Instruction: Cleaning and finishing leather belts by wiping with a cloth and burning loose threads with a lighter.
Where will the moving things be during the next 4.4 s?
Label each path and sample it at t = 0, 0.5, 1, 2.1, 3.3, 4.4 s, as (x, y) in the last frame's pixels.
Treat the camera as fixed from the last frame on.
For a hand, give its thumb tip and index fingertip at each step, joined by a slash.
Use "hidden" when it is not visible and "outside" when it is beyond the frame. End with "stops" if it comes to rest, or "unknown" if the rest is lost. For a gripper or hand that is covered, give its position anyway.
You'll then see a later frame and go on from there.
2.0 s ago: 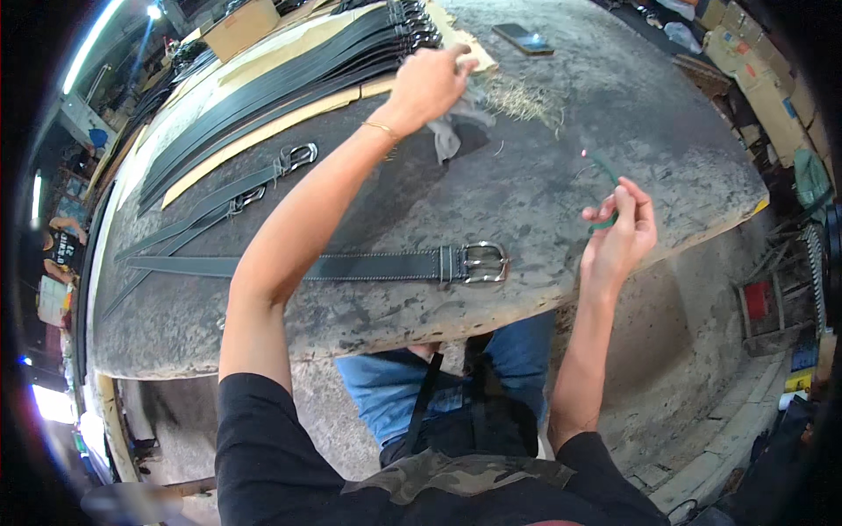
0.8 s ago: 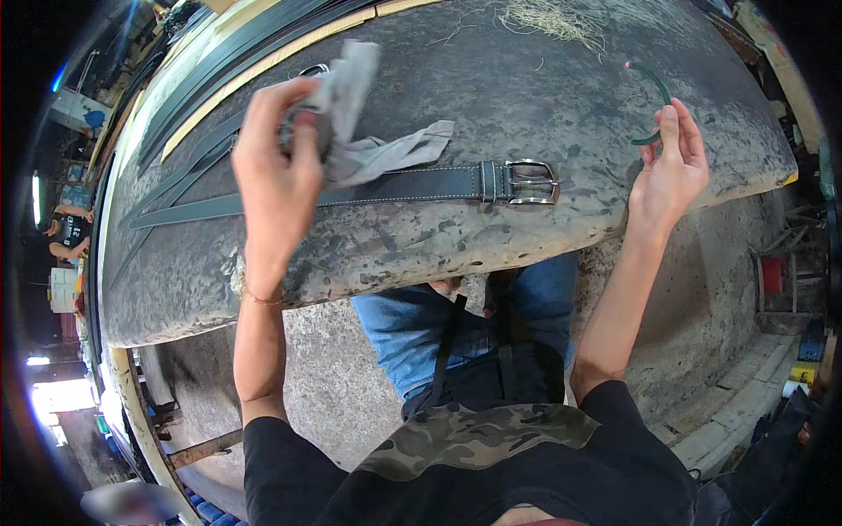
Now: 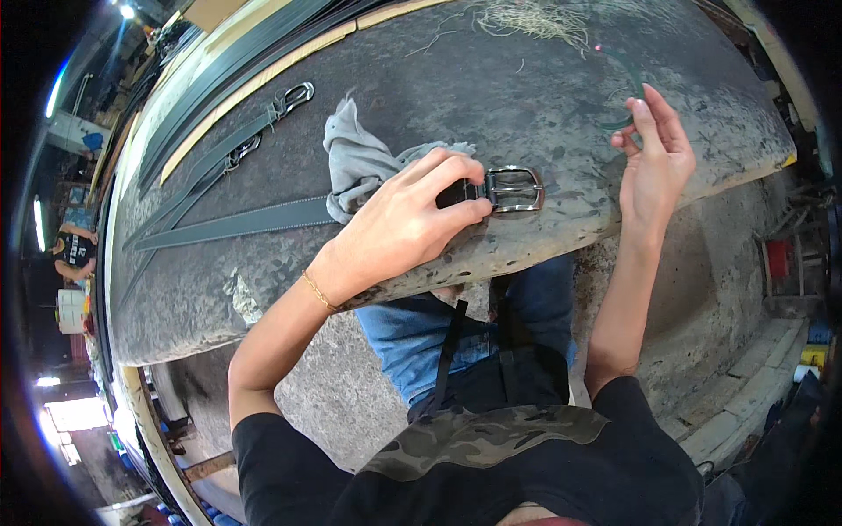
black leather belt with metal buckle: (309, 212) (307, 214) (267, 214) (301, 204) (303, 202) (315, 198)
grey cloth rag: (358, 163) (358, 166) (302, 188) (340, 168) (339, 165) (375, 139)
green smoldering incense coil piece: (635, 82) (742, 182) (744, 183) (532, 92) (512, 123) (614, 95)
left hand: (468, 224)/(486, 206) (459, 221)/(486, 178) (414, 177)/(409, 166) (451, 177)/(451, 172) (448, 175)/(446, 171) (502, 193)/(494, 175)
right hand: (640, 101)/(641, 87) (730, 193)/(739, 185) (738, 203)/(742, 193) (555, 103)/(549, 88) (532, 132)/(525, 119) (623, 108)/(619, 93)

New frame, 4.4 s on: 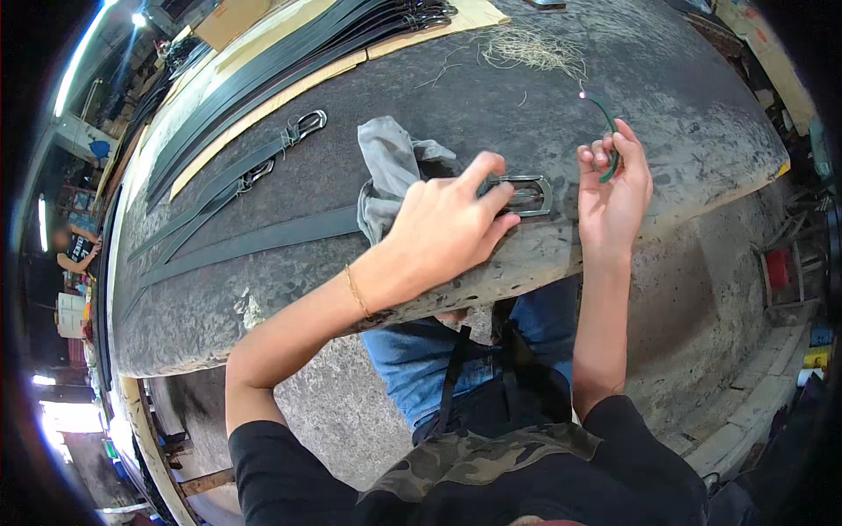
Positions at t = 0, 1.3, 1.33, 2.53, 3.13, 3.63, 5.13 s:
black leather belt with metal buckle: (329, 224) (335, 226) (334, 227) (291, 231) (331, 223) (334, 224) (326, 228)
grey cloth rag: (388, 168) (386, 171) (385, 171) (361, 121) (372, 177) (373, 178) (366, 185)
green smoldering incense coil piece: (610, 124) (532, 188) (531, 189) (596, 149) (536, 160) (533, 164) (506, 181)
left hand: (507, 221)/(499, 204) (471, 220)/(475, 209) (472, 220)/(475, 209) (478, 128)/(455, 134) (483, 200)/(477, 194) (480, 201)/(475, 194) (446, 220)/(441, 213)
right hand: (620, 136)/(615, 121) (551, 196)/(550, 190) (551, 196)/(550, 190) (611, 162)/(609, 148) (548, 169)/(547, 161) (545, 174)/(544, 164) (524, 188)/(516, 180)

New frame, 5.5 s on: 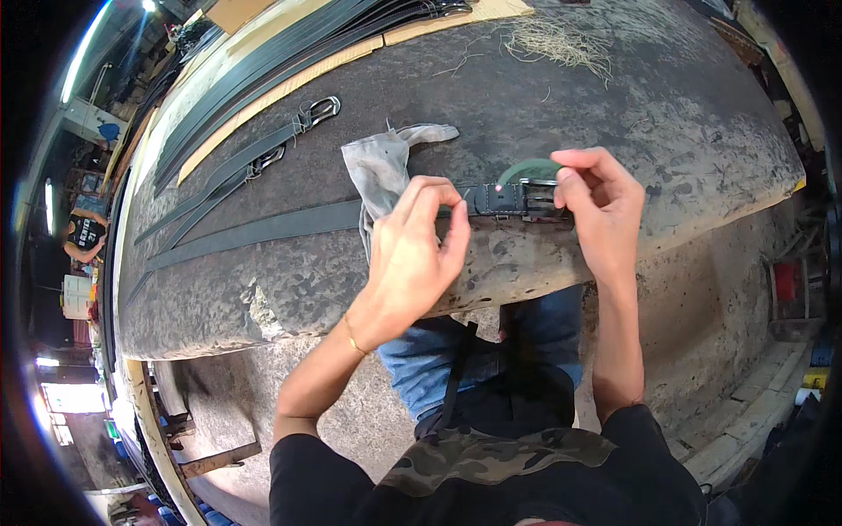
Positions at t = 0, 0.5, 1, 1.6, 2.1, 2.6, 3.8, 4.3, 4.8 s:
grey cloth rag: (379, 171) (467, 66) (351, 108) (496, 165) (489, 156) (535, 177) (563, 280) (477, 283) (482, 295)
green smoldering incense coil piece: (542, 164) (659, 185) (726, 206) (760, 210) (732, 209) (749, 218) (743, 210) (729, 200) (728, 197)
left hand: (459, 210)/(449, 201) outside (356, 115)/(346, 112) (533, 240)/(533, 202) (519, 237)/(505, 181) (517, 244)/(531, 231) (544, 278)/(543, 269) (458, 276)/(459, 266) (466, 290)/(466, 281)
right hand: (563, 173)/(556, 162) (661, 196)/(660, 179) (722, 230)/(728, 214) (746, 227)/(754, 215) (733, 229)/(735, 219) (739, 221)/(741, 228) (741, 200)/(740, 187) (716, 190)/(717, 178) (678, 157)/(680, 137)

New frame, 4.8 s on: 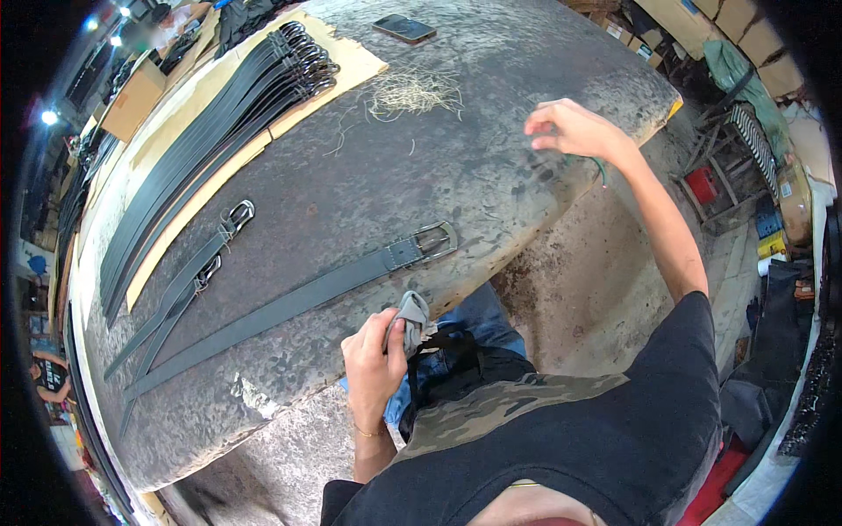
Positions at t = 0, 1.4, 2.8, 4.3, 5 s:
black leather belt with metal buckle: (296, 302) (296, 302) (269, 279) (184, 198) (213, 175)
grey cloth rag: (412, 320) (422, 314) (385, 311) (318, 251) (318, 251)
left hand: (399, 321)/(396, 314) (410, 318)/(407, 315) (363, 299)/(362, 302) (99, 318)/(90, 308) (148, 256)/(141, 244)
right hand: (536, 148)/(535, 130) (420, 132)/(435, 106) (397, 194)/(392, 195) (370, 34)/(366, 35) (348, 70)/(351, 60)

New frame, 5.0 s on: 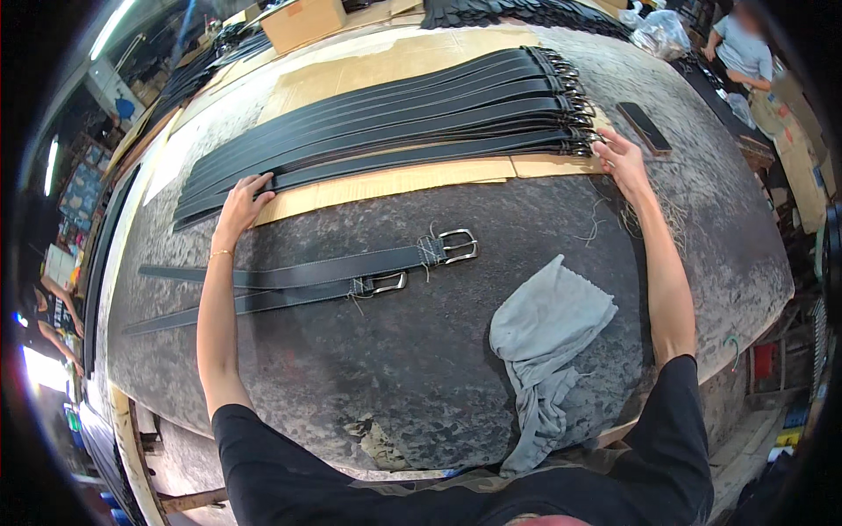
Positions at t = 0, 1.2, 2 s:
left hand: (269, 194)/(265, 175) (294, 193)/(290, 193) (376, 234)/(364, 214)
right hand: (594, 143)/(594, 131) (575, 145)/(584, 123) (486, 192)/(491, 187)

